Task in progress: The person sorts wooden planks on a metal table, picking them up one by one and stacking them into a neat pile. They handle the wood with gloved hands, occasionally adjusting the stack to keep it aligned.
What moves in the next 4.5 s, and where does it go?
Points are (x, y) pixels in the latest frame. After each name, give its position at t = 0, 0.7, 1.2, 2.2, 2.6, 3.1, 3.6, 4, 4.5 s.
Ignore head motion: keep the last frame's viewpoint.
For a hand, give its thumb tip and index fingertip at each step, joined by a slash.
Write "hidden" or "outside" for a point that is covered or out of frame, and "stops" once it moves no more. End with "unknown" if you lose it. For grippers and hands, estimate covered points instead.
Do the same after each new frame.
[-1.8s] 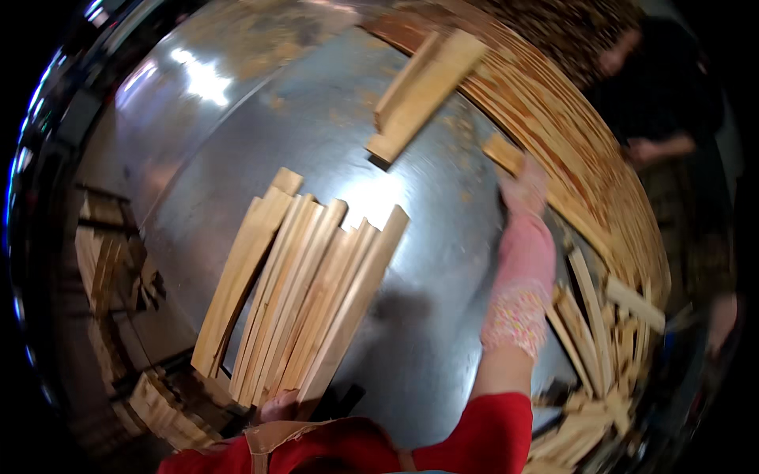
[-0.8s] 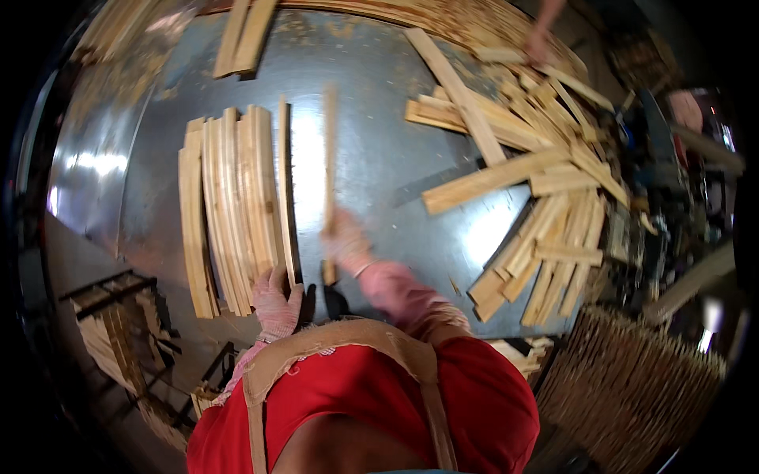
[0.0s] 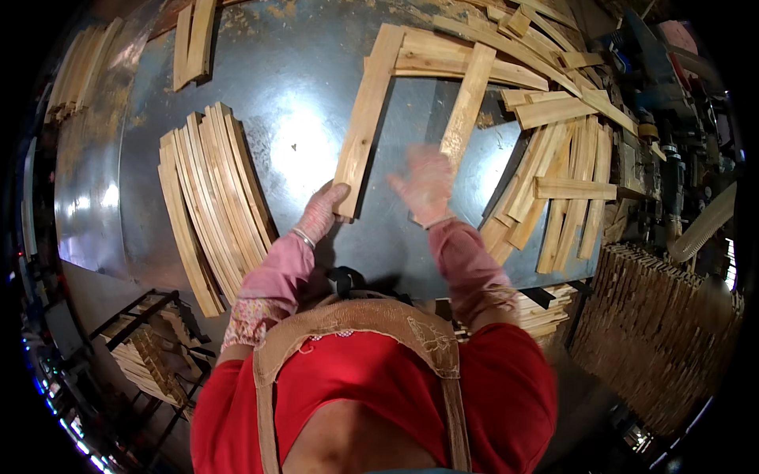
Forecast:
wooden plank: (368, 118) (289, 189) (263, 177) (253, 197) (253, 197) (253, 197) (253, 197) (253, 197) hidden
wooden plank: (466, 113) (324, 183) (319, 184) (183, 183) (173, 205) (179, 243) stops
wooden plank: hidden hidden hidden hidden (450, 60) (444, 64) (380, 153) (313, 158) (259, 211)
wooden plank: hidden hidden hidden hidden hidden hidden (528, 87) (500, 100) (408, 149)
left hand: (345, 185)/(347, 185) (325, 282)/(298, 256) (337, 284)/(320, 269) (205, 235)/(184, 237) (194, 246)/(178, 251) (305, 200)/(280, 185) (359, 156)/(367, 158) (319, 168)/(300, 163) (375, 210)/(355, 198)
right hand: (394, 178)/(418, 144) (333, 229)/(353, 189) (346, 219)/(352, 199) (345, 243)/(347, 225) (351, 274)/(348, 258) (471, 79)/(470, 58) (456, 102)/(444, 83) (490, 108)/(476, 80) (389, 186)/(393, 183)

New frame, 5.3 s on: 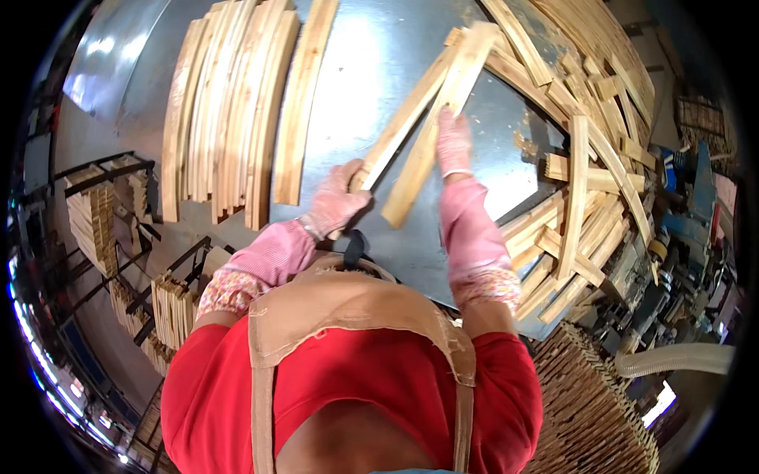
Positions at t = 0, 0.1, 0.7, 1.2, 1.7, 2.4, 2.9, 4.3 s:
wooden plank: (302, 95) (302, 95) (270, 86) hidden hidden hidden hidden hidden
wooden plank: (403, 118) (401, 120) (296, 81) (286, 88) (286, 88) hidden hidden hidden
wooden plank: (441, 118) (419, 109) (295, 68) (289, 86) (289, 86) (289, 86) (289, 86) hidden
wooden plank: (516, 36) (516, 36) (516, 36) outside (363, 103) (301, 90) stops
wooden plank: hidden hidden hidden (427, 112) (469, 152) (362, 122) (335, 117) (307, 74)
wooden plank: (575, 196) (575, 196) (575, 196) (575, 196) (575, 196) (575, 196) (557, 144) outside
wooden plank: hidden hidden hidden hidden hidden (485, 40) (485, 40) (399, 38)
left hand: (364, 194)/(355, 164) (374, 201)/(366, 172) (293, 195)/(285, 156) (323, 146)/(312, 116) (351, 147)/(339, 134) (350, 170)/(334, 154) (321, 160)/(318, 151) (287, 160)/(287, 132)
right hand: (448, 101)/(453, 107) (395, 117)/(415, 118) (304, 89)/(321, 66) (394, 78)/(423, 63) (426, 172)/(463, 162) (440, 164)/(455, 152) (544, 188)/(563, 176) (444, 107)/(463, 106)

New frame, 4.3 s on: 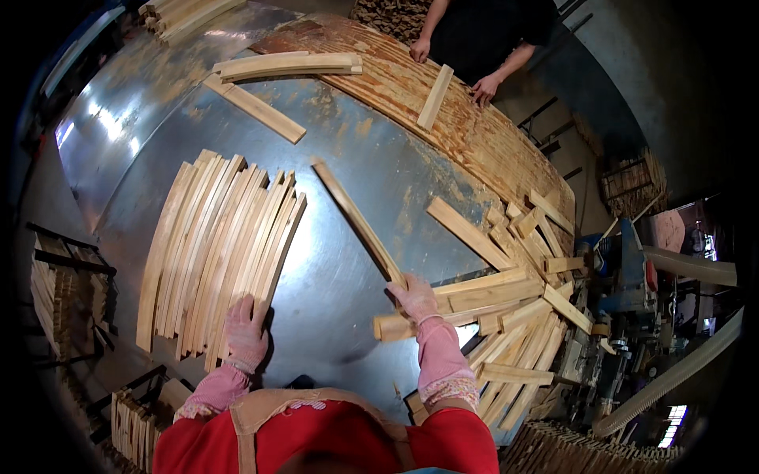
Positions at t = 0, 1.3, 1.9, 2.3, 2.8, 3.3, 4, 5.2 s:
wooden plank: (356, 222) (277, 259) (277, 255) (277, 255) (277, 255) (277, 255) hidden hidden
wooden plank: (457, 302) (461, 318) (461, 314) (460, 318) (455, 318) (389, 353) (314, 283) (315, 278)
left hand: (262, 325)/(263, 303) (267, 319)/(262, 292) (267, 315)/(262, 289) (269, 317)/(267, 296) (262, 338)/(258, 321) (259, 357)/(261, 342) (280, 331)/(276, 317) (367, 340)/(363, 326)
right hand: (391, 282)/(406, 277) (392, 357)/(412, 348) (409, 341)/(439, 333) (415, 338)/(445, 336) (418, 341)/(442, 342) (356, 386)/(354, 377) (397, 357)/(434, 358) (468, 269)/(474, 267)

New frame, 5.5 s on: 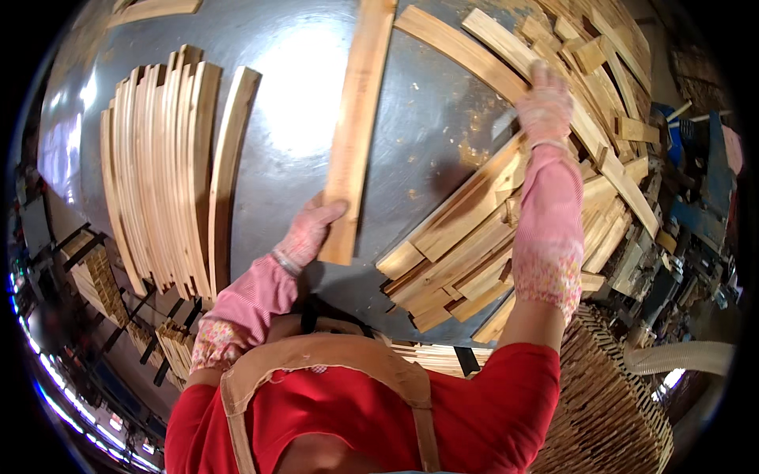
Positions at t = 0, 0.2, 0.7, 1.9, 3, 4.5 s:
wooden plank: (359, 124) (337, 132) (229, 149) (219, 184) hidden hidden
wooden plank: (528, 65) (534, 62) (454, 110) (262, 145) (262, 145) hidden
wooden plank: hidden hidden hidden (326, 151) (296, 144) (263, 146)
wooden plank: hidden hidden hidden (379, 150) (304, 153) (277, 134)
wooden plank: hidden hidden hidden hidden (361, 158) (364, 31)
left hand: (345, 203)/(348, 193) (318, 213)/(319, 202) (246, 247)/(214, 221) (275, 239)/(298, 229) (269, 250)/(265, 231) outside
right hand: (510, 91)/(531, 67) (543, 89)/(568, 76) (466, 101)/(454, 105) (406, 92)/(376, 90) (343, 187)/(349, 175) (235, 243)/(249, 222)

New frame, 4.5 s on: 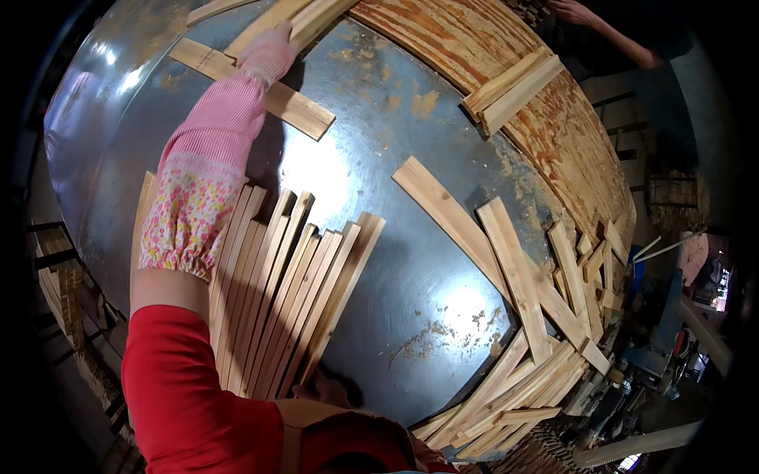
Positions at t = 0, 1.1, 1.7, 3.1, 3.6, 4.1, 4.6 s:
bundle of wooden planks: (273, 290) (243, 299) (265, 286) (376, 344) (284, 375) (286, 312) (222, 293)
wooden plank: (145, 213) (145, 213) (145, 213) (145, 213) (145, 213) (145, 213) (159, 203)
wooden plank: (285, 21) (330, 341) hidden hidden hidden hidden hidden
wooden plank: (453, 225) (419, 297) (353, 298) hidden hidden hidden hidden
left hand: (293, 41)/(285, 32) (299, 392)/(291, 378) (176, 312)/(160, 301) (130, 401)/(110, 340) (186, 380)/(190, 359) (187, 343)/(163, 317) (146, 295)/(123, 258)
right hand: (294, 384)/(301, 361) (390, 338)/(395, 327) (329, 349)/(327, 336) (466, 433)/(519, 388) (367, 417)/(401, 400) (339, 385)/(358, 360) (269, 355)/(299, 321)

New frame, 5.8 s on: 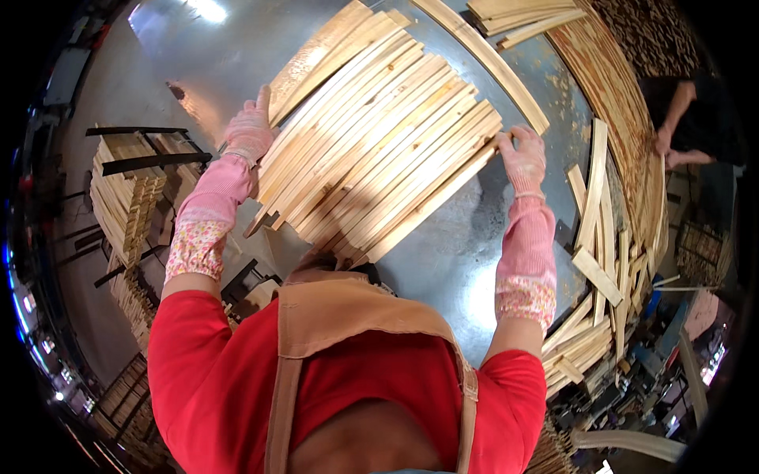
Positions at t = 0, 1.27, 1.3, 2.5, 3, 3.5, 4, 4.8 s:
wooden plank: (306, 62) (283, 75) (285, 71) (246, 86) (238, 87) (238, 87) (238, 87) (284, 46)
wooden plank: (346, 62) (342, 75) (342, 73) (309, 107) (309, 107) (309, 107) hidden hidden
wooden plank: hidden hidden hidden (365, 166) (396, 147) (407, 139) (402, 152) (311, 49)
left hand: (276, 129)/(262, 86) (278, 128)/(274, 91) (278, 127)/(274, 90) (248, 108)/(239, 73) (350, 206)/(346, 173) (352, 197)/(348, 180) (342, 126)/(347, 99) (257, 107)/(241, 65)
right hand: (502, 135)/(515, 125) (336, 46)/(359, 57) (334, 46)/(359, 56) (409, 64)/(431, 49) (449, 81)/(468, 79) (440, 73)/(484, 68) (348, 148)/(352, 114) (392, 197)/(422, 195)

